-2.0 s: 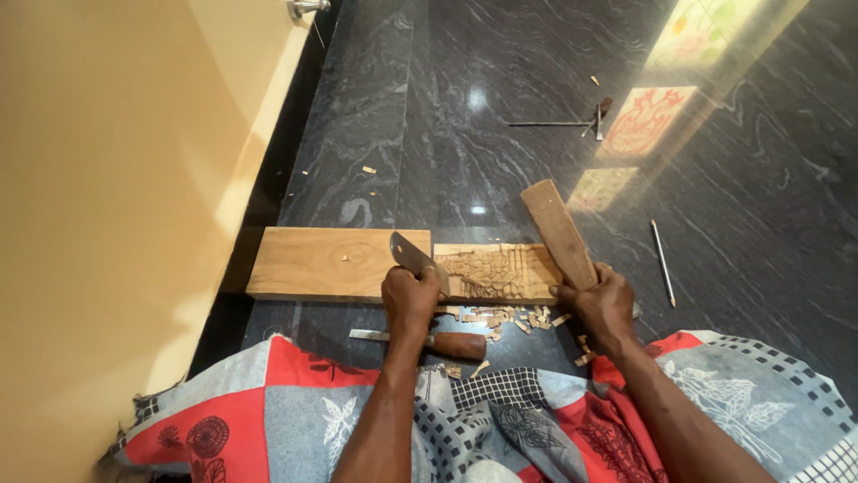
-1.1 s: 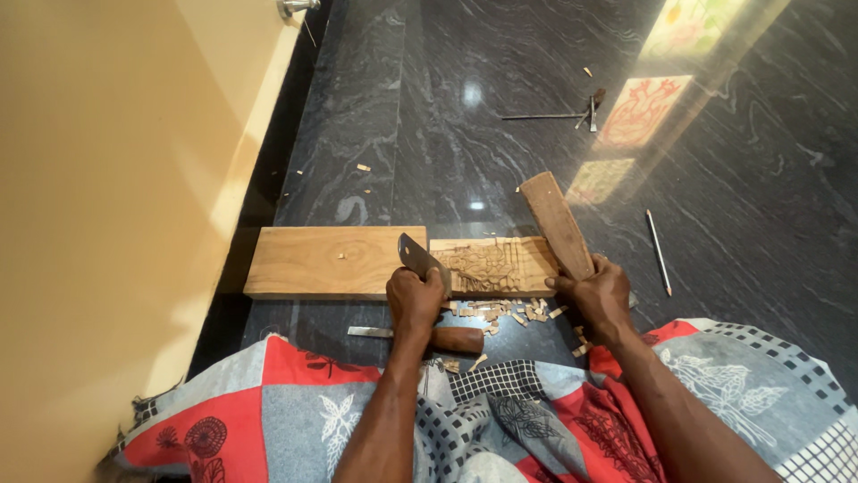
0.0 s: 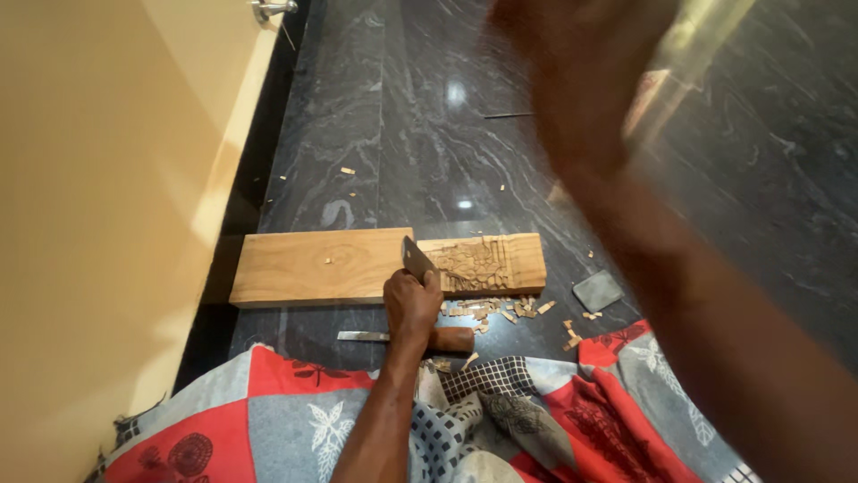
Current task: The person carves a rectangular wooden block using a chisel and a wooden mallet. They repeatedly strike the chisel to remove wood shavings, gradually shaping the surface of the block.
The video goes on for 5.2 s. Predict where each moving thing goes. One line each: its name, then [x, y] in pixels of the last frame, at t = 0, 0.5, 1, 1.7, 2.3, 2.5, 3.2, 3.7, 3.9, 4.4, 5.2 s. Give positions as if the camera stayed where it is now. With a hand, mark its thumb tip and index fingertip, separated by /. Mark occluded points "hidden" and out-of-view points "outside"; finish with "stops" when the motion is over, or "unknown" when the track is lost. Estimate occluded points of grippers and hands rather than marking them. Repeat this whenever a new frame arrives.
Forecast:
flat dark metal chisel blade: [418, 262] [417, 261] [456, 271] [400, 267] [420, 268] [445, 268] [406, 268] [409, 265] [411, 263] [412, 265] [428, 273]
wooden mallet: [530, 218] [513, 204] [495, 189] [537, 238] [537, 238] [539, 239] [539, 239] [538, 236] [595, 128] [340, 165] [432, 234]
left hand: [429, 270]/[418, 283] [430, 273]/[420, 282] [459, 287]/[458, 292] [412, 275]/[403, 288] [431, 276]/[428, 287] [457, 274]/[453, 278] [417, 277]/[416, 286] [419, 277]/[417, 290] [423, 273]/[412, 281] [423, 275]/[417, 283] [433, 273]/[432, 291]
right hand: [485, 87]/[485, 57] [445, 135]/[452, 140] [534, 236]/[540, 204] [525, 285]/[550, 267] [526, 284]/[547, 266] [526, 285]/[542, 270] [528, 285]/[547, 266] [527, 284]/[550, 268] [559, 205]/[590, 175] [416, 159]/[420, 144] [488, 226]/[477, 213]

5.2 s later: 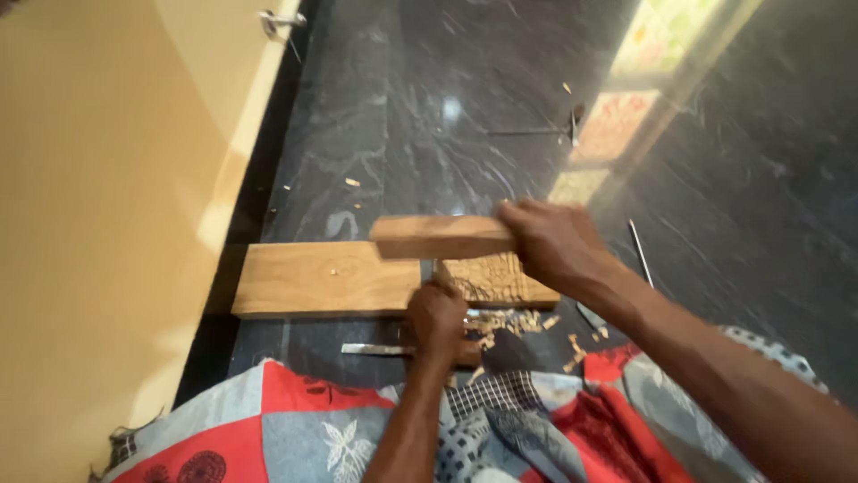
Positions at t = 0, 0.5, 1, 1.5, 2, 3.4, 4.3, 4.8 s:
flat dark metal chisel blade: [441, 275] [414, 263] [412, 268] [415, 270] [419, 270] [425, 264] [490, 285] [397, 256]
wooden mallet: [453, 236] [534, 247] [537, 245] [537, 246] [536, 248] [386, 228] [534, 201] [528, 246]
left hand: [447, 275]/[444, 293] [429, 266]/[425, 282] [426, 275]/[424, 292] [428, 276]/[426, 287] [430, 273]/[420, 284] [436, 274]/[424, 283] [482, 304]/[479, 298] [410, 257]/[408, 275]
right hand: [510, 231]/[500, 218] [532, 292]/[557, 262] [528, 292]/[554, 273] [529, 293]/[555, 276] [529, 295]/[558, 274] [435, 197]/[444, 195] [533, 265]/[563, 230] [528, 291]/[553, 269]

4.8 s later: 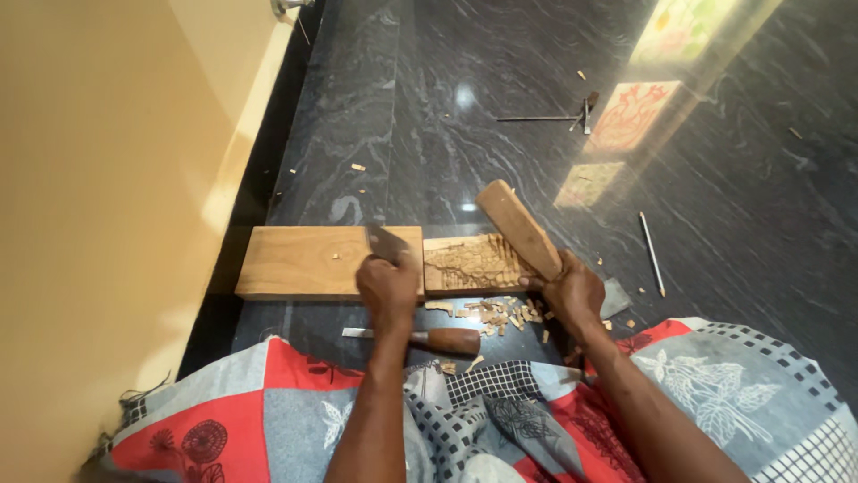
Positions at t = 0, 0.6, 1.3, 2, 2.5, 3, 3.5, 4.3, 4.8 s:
flat dark metal chisel blade: [390, 246] [392, 249] [380, 262] [357, 251] [365, 246] [368, 265] [369, 256] [376, 249] [434, 230]
left hand: [403, 246]/[402, 264] [407, 257]/[410, 272] [366, 262]/[359, 247] [308, 228]/[346, 227] [379, 232]/[338, 224] [365, 241]/[362, 245] [366, 245]/[366, 243] [382, 237]/[383, 226] [445, 259]/[433, 228]

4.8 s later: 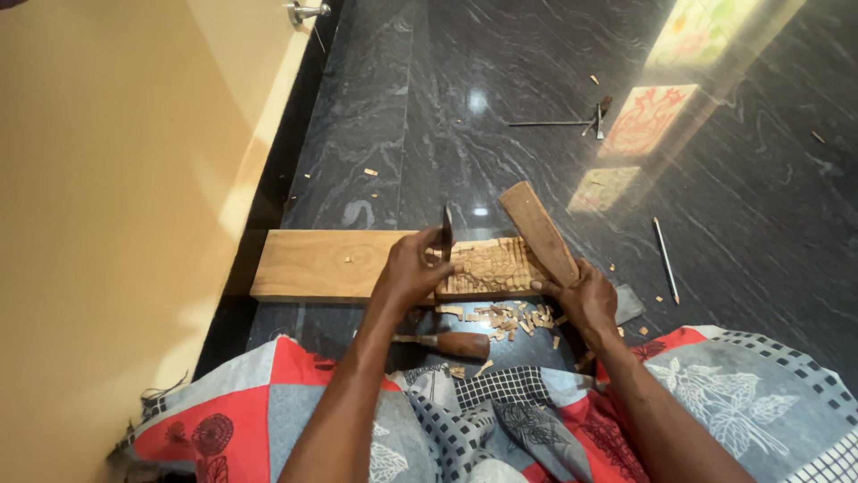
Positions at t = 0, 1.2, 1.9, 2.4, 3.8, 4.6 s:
flat dark metal chisel blade: [446, 235] [461, 251] [460, 252] [464, 254] [435, 252] [460, 250]
wooden mallet: [543, 239] [543, 237] [549, 237] [735, 132] [556, 233] [530, 251]
left hand: [457, 263]/[446, 233] [463, 283]/[460, 258] [456, 285]/[462, 259] [457, 285]/[466, 251] [446, 283]/[451, 254] [462, 285]/[460, 251]
right hand: [533, 284]/[557, 270] [532, 284]/[557, 264] [538, 280]/[568, 262] [623, 218]/[622, 204] [550, 283]/[575, 261] [526, 297]/[557, 284]

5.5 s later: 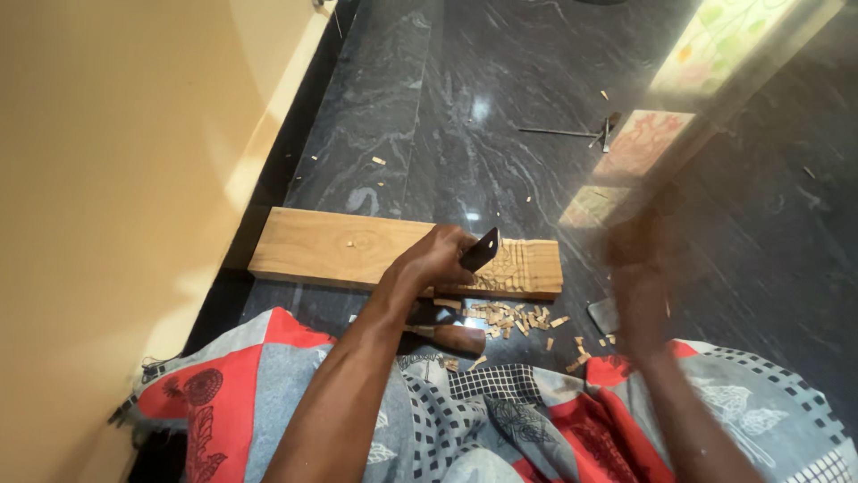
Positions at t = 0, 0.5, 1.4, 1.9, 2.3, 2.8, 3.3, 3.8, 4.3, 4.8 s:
flat dark metal chisel blade: [480, 251] [486, 254] [416, 223] [481, 241] [480, 245] [484, 254] [481, 256] [467, 252] [407, 217] [480, 240]
wooden mallet: [697, 188] [540, 205] [524, 247] [528, 254] [529, 255] [632, 239] outside [535, 238] [513, 260] [536, 252]
left hand: [469, 281]/[478, 250] [472, 281]/[481, 253] [423, 262]/[422, 238] [481, 276]/[478, 249] [476, 277]/[480, 246] [471, 281]/[473, 264] [471, 284]/[473, 264] [459, 277]/[466, 257] [426, 248]/[420, 227] [480, 270]/[475, 252]
right hand: [583, 270]/[605, 249] [562, 263]/[584, 244] [525, 293]/[554, 272] [527, 301]/[555, 279] [531, 298]/[555, 273] [662, 216]/[679, 212] [728, 183]/[739, 210] [566, 286]/[582, 257] [525, 305]/[551, 264] [535, 300]/[560, 277]

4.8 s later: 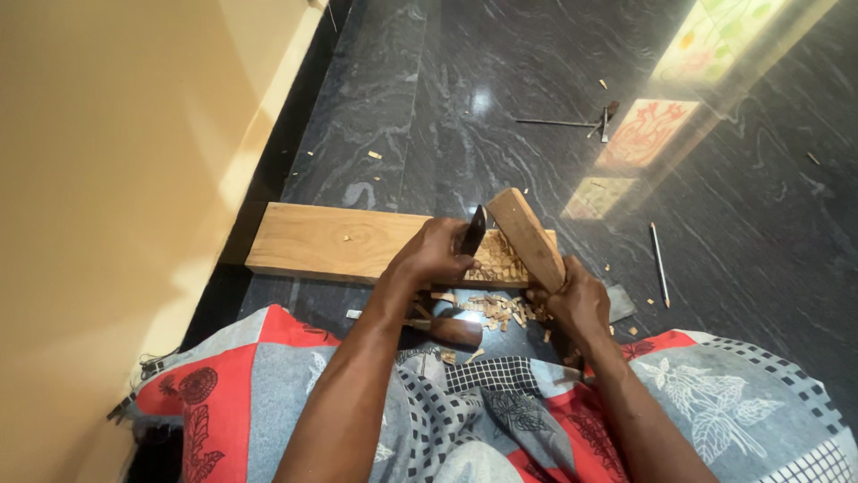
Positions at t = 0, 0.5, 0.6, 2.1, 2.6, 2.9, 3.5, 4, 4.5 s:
flat dark metal chisel blade: [473, 233] [480, 244] [484, 231] [484, 233] [486, 235] [496, 247] [504, 258] [508, 255] [499, 256]
wooden mallet: [531, 244] [527, 246] [532, 244] [535, 243] [536, 244] [561, 235] [665, 221] [695, 243] [572, 253]
left hand: [475, 263]/[469, 246] [474, 270]/[482, 249] [489, 260]/[494, 238] [482, 261]/[486, 234] [476, 264]/[483, 242] [477, 270]/[490, 247] [484, 276]/[488, 261] [490, 273]/[487, 255] [480, 275]/[482, 256]
right hand: [530, 293]/[555, 270] [527, 294]/[552, 270] [528, 295]/[553, 272] [530, 295]/[549, 271] [532, 296]/[551, 273] [541, 285]/[562, 267] [606, 272]/[638, 260] [593, 279]/[610, 281] [558, 296]/[583, 287]

